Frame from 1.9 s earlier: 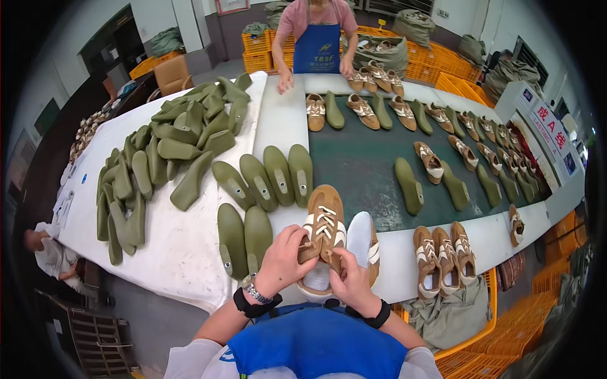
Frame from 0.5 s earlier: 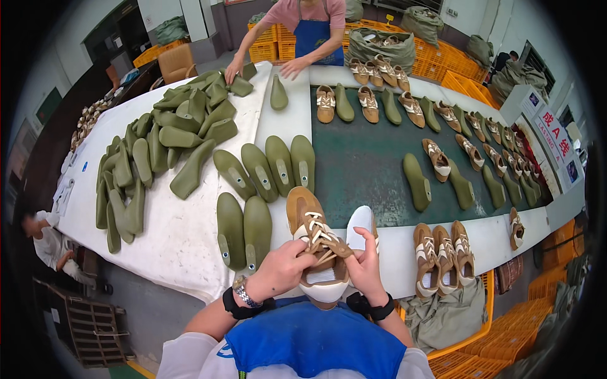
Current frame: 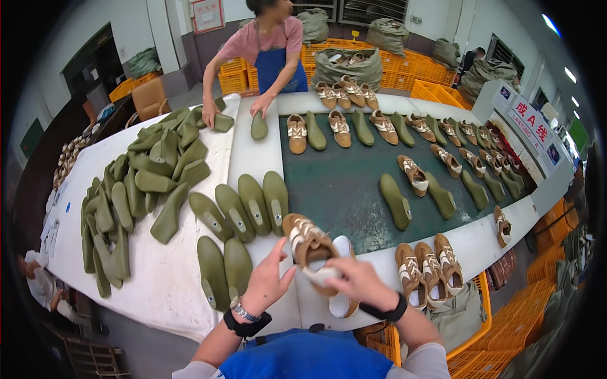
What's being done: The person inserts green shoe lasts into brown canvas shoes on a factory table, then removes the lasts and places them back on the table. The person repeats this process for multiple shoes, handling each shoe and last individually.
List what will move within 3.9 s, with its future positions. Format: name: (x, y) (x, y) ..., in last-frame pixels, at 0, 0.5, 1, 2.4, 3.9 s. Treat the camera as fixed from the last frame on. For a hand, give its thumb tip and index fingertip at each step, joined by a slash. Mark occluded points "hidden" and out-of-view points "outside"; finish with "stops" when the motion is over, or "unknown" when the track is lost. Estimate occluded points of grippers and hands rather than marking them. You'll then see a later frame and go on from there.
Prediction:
brown shoe with white stripes: (313, 251) (365, 167) (387, 171) stops
brown shoe with white stripes: (343, 270) (343, 270) (352, 275) (263, 287) (286, 278)
left hand: (293, 269)/(284, 243) (238, 288)/(228, 275) (238, 288)/(230, 277) (261, 284)/(265, 270) (280, 291)/(273, 261)
right hand: (328, 281)/(328, 266) (371, 200)/(369, 184) (347, 289)/(363, 270) (289, 301)/(289, 267) (297, 287)/(288, 277)

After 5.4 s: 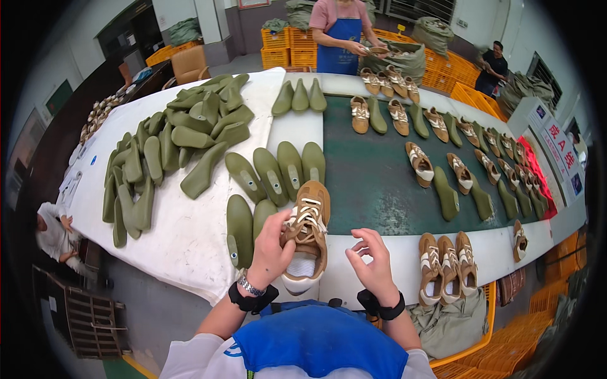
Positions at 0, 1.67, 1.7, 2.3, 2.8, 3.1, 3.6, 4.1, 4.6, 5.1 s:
brown shoe with white stripes: (306, 237) (311, 201) (314, 200) (373, 183) (384, 147) (397, 158) stops
brown shoe with white stripes: (429, 268) (429, 268) (429, 268) (429, 268) (429, 268) (429, 268) (429, 268) (429, 268) (427, 272) (347, 248)
green shoe last: (264, 218) (264, 218) (264, 218) (264, 218) (264, 218) (279, 231) (339, 210) (354, 177) (370, 187) (370, 187)
left hand: (288, 239)/(289, 214) (271, 228)/(266, 209) (273, 227)/(270, 207) (282, 241)/(278, 219) (264, 252)/(258, 235) (275, 251)/(263, 235) (286, 253)/(286, 241) (240, 251)/(234, 232) (230, 243)/(223, 225) (302, 264)/(309, 243)
right hand: (346, 253)/(351, 231) (376, 218)/(374, 208) (361, 219)/(360, 209) (361, 218)/(363, 211) (371, 185)/(375, 168) (306, 259)/(302, 236) (342, 247)/(348, 228) (349, 205)/(353, 189) (418, 284)/(423, 281) (354, 270)/(355, 269)

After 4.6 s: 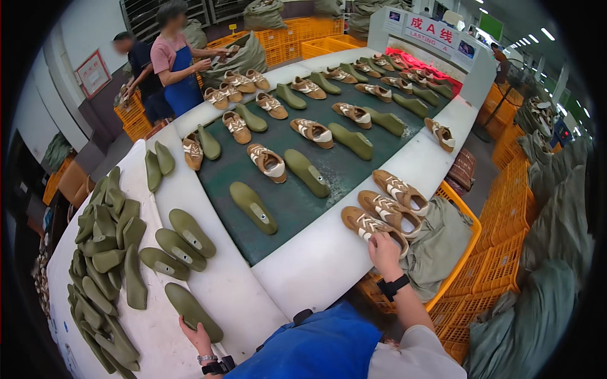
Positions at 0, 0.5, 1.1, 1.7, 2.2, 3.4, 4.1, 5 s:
brown shoe with white stripes: (372, 228) (285, 267) (261, 293) (246, 291) (252, 295) (234, 217) (228, 185) (228, 185)
green shoe last: (193, 311) (193, 311) (193, 311) (193, 311) (193, 311) (193, 311) (203, 316) (180, 309)
left hand: (198, 325)/(181, 315) (258, 305)/(248, 285) (261, 298)/(254, 282) (247, 297)/(240, 293) (245, 302)/(245, 293) (202, 314)/(186, 305) (207, 320)/(194, 318) (192, 311)/(179, 306)
right hand: (371, 245)/(374, 239) (303, 278)/(304, 276) (268, 302)/(266, 296) (270, 287)/(254, 285) (271, 292)/(259, 292) (253, 236)/(252, 226) (284, 251)/(279, 248) (213, 252)/(205, 239)

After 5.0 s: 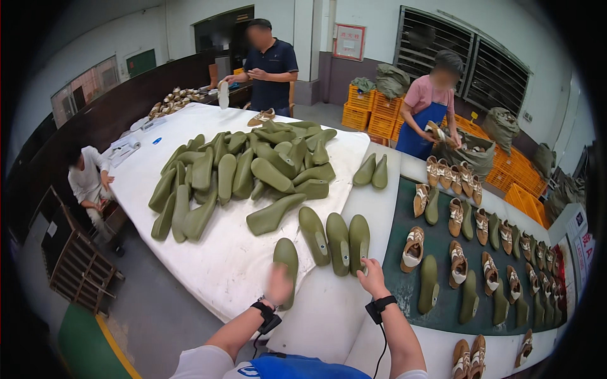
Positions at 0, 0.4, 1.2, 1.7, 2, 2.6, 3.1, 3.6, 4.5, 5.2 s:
green shoe last: (285, 270) (295, 231) (300, 270) (311, 307) stops
green shoe last: (314, 235) (318, 234) (324, 268) (336, 313) (340, 311) stops
green shoe last: (338, 244) (340, 245) (343, 280) (353, 328) (358, 325) stops
green shoe last: (358, 244) (362, 242) (367, 277) (380, 331) (384, 328) stops
green shoe last: (272, 215) (272, 215) (272, 215) (272, 215) (272, 215) (280, 211) (290, 275) (296, 282) stops
green shoe last: (200, 214) (200, 214) (200, 214) (200, 214) (200, 214) (200, 214) (200, 214) (202, 214) (271, 278) (271, 278)
green shoe last: (180, 213) (180, 213) (180, 213) (180, 213) (180, 213) (180, 213) (180, 213) (180, 213) (180, 213) (196, 239)
left hand: (288, 280)/(285, 267) (314, 239)/(305, 226) (320, 281)/(314, 262) (336, 320)/(331, 301) (310, 296)/(310, 285) (265, 233)/(264, 205) (283, 284)/(285, 291) (205, 224)/(188, 212) (231, 245)/(220, 228) (176, 241)/(191, 248)
right hand: (358, 273)/(363, 260) (344, 248)/(360, 240) (347, 292)/(358, 282) (354, 345)/(373, 335) (350, 342)/(366, 332) (353, 343)/(365, 338) (352, 343)/(365, 338) (360, 339)/(371, 335) (365, 337)/(375, 333) (370, 340)/(380, 335)

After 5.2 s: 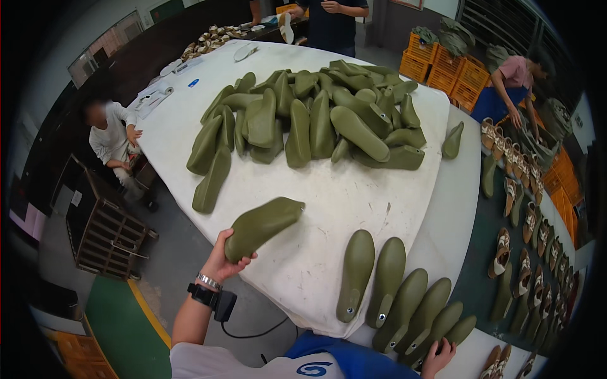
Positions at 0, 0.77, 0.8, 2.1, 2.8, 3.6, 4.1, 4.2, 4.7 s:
green shoe last: (261, 227) (318, 231) (319, 231) (335, 248) stops
green shoe last: (359, 134) (359, 134) (359, 134) (402, 138) (454, 240) stops
green shoe last: (396, 158) (396, 158) (396, 158) (396, 158) (396, 158) (431, 218) (430, 228) stops
green shoe last: (363, 111) (363, 111) (363, 111) (363, 111) (363, 111) (363, 111) (368, 117) (377, 132) (428, 156)
left hand: (231, 229)/(252, 236) (331, 228)/(306, 205) (332, 228)/(307, 204) (399, 142)/(396, 121) (438, 244)/(448, 222) (416, 232)/(426, 235) (362, 137)/(358, 118) (368, 144)/(361, 128) (407, 173)/(403, 160)
right hand: (438, 344)/(447, 339) (430, 344)/(439, 340) (430, 344)/(439, 341) (423, 346)/(435, 341) stops

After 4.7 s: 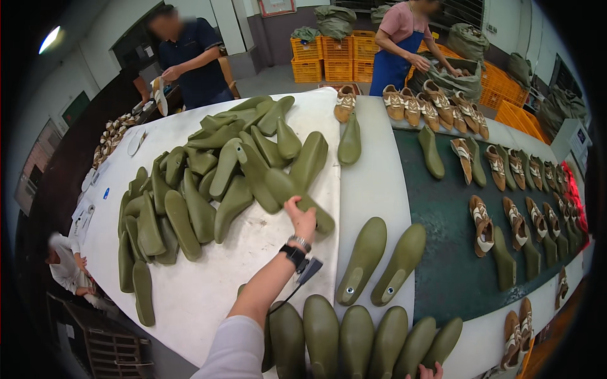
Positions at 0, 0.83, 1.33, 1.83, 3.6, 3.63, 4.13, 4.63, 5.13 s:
green shoe last: (298, 200) (332, 163) stops
green shoe last: (258, 178) (255, 205) (294, 185) (308, 185) stops
green shoe last: (232, 206) (232, 206) (232, 206) (232, 206) (270, 248) (279, 250) (347, 245) stops
green shoe last: (182, 225) (182, 225) (182, 225) (182, 225) (182, 225) (182, 225) (182, 225) (186, 229) (254, 253)
left hand: (311, 208)/(299, 198) (250, 188)/(256, 182) (282, 197)/(279, 177) (274, 193)/(266, 173) (253, 249)/(271, 252) (263, 251)/(281, 254) (341, 279)/(332, 253) (205, 248)/(178, 241) (254, 283)/(247, 254)
right hand: (409, 376)/(421, 366) (411, 374)/(421, 364) (413, 371)/(423, 361) (415, 370)/(424, 359) (410, 367)/(421, 358) (409, 367)/(420, 358) (416, 365)/(425, 357) (421, 362)/(430, 353) (420, 363)/(431, 353)

